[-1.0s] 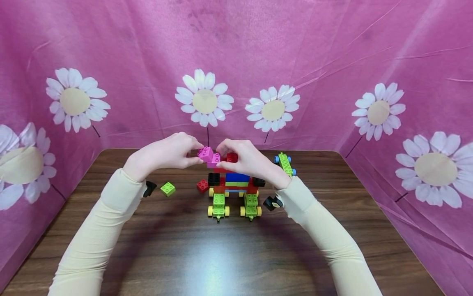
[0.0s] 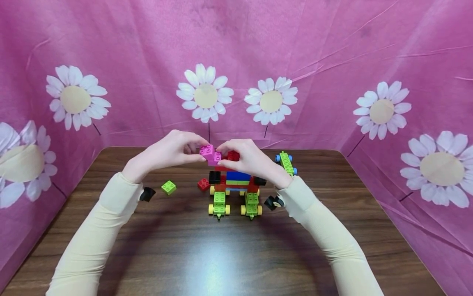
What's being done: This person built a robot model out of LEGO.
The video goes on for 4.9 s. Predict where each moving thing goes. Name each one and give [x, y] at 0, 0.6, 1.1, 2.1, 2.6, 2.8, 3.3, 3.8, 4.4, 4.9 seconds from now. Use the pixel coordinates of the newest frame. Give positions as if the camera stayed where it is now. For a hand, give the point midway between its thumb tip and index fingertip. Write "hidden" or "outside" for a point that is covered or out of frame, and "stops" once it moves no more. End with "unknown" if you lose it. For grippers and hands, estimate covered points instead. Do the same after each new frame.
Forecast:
left hand: [210, 156] [211, 154] [209, 150] [209, 151] [209, 152] [211, 152] [212, 154] [213, 154] [222, 157] [237, 160]
right hand: [221, 158] [223, 158] [220, 155] [219, 156] [220, 157] [221, 157] [220, 158] [221, 160] [235, 156] [269, 150]

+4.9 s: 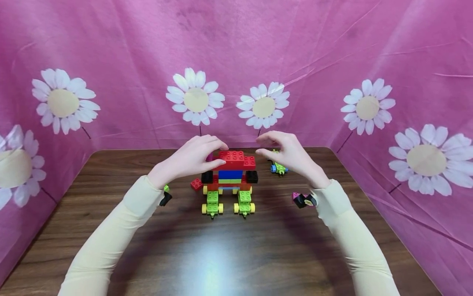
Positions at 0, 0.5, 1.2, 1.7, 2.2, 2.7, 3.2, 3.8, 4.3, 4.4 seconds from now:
pink square LEGO brick: hidden [308, 201] [305, 199] [300, 196] [301, 186] [283, 166] [266, 155] [257, 157] stops
left hand: [229, 159] [232, 160] [232, 160] [234, 162] [234, 163] [237, 162] [244, 162] [238, 161] stops
right hand: [261, 148] [290, 170] [308, 201] [304, 198] [306, 189] [289, 167] [270, 158] [262, 159] stops

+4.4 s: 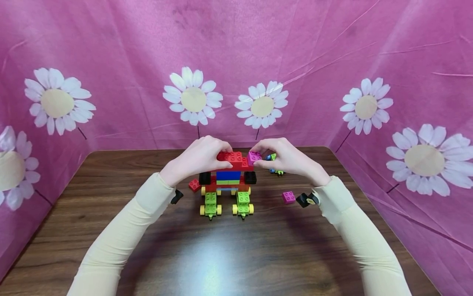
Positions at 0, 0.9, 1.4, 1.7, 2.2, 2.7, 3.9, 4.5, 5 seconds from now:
pink square LEGO brick: [289, 197] [289, 197] [289, 197] [289, 197] [289, 197] [289, 192] [278, 158] [264, 145] [260, 145]
right hand: [258, 160] [256, 160] [257, 160] [264, 158] [287, 178] [294, 193] [283, 160] [272, 148] [268, 148]

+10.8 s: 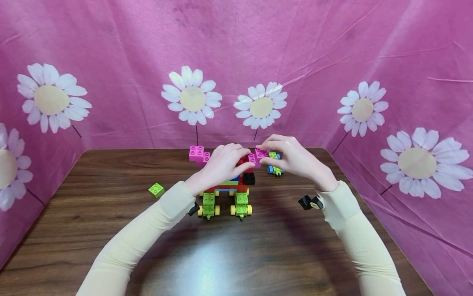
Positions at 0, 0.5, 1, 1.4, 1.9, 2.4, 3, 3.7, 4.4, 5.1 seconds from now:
pink square LEGO brick: [262, 154] [261, 154] [262, 153] [262, 154] [262, 154] [264, 155] [264, 153] [252, 150] stops
right hand: [264, 157] [264, 157] [265, 157] [266, 156] [265, 157] [267, 157] [265, 155] [246, 150] [241, 153] [241, 154]

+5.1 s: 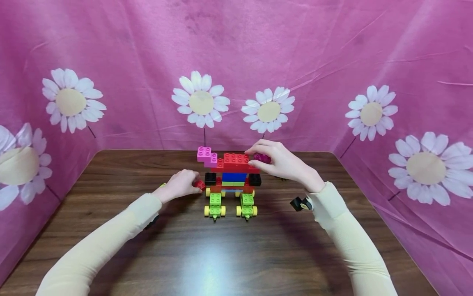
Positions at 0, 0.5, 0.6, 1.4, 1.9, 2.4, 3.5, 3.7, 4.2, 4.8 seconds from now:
small red LEGO brick: [200, 185] [192, 169] [191, 162] [216, 137] [238, 149] [240, 154] stops
left hand: [203, 189] [193, 171] [191, 163] [218, 138] [240, 151] [242, 155] stops

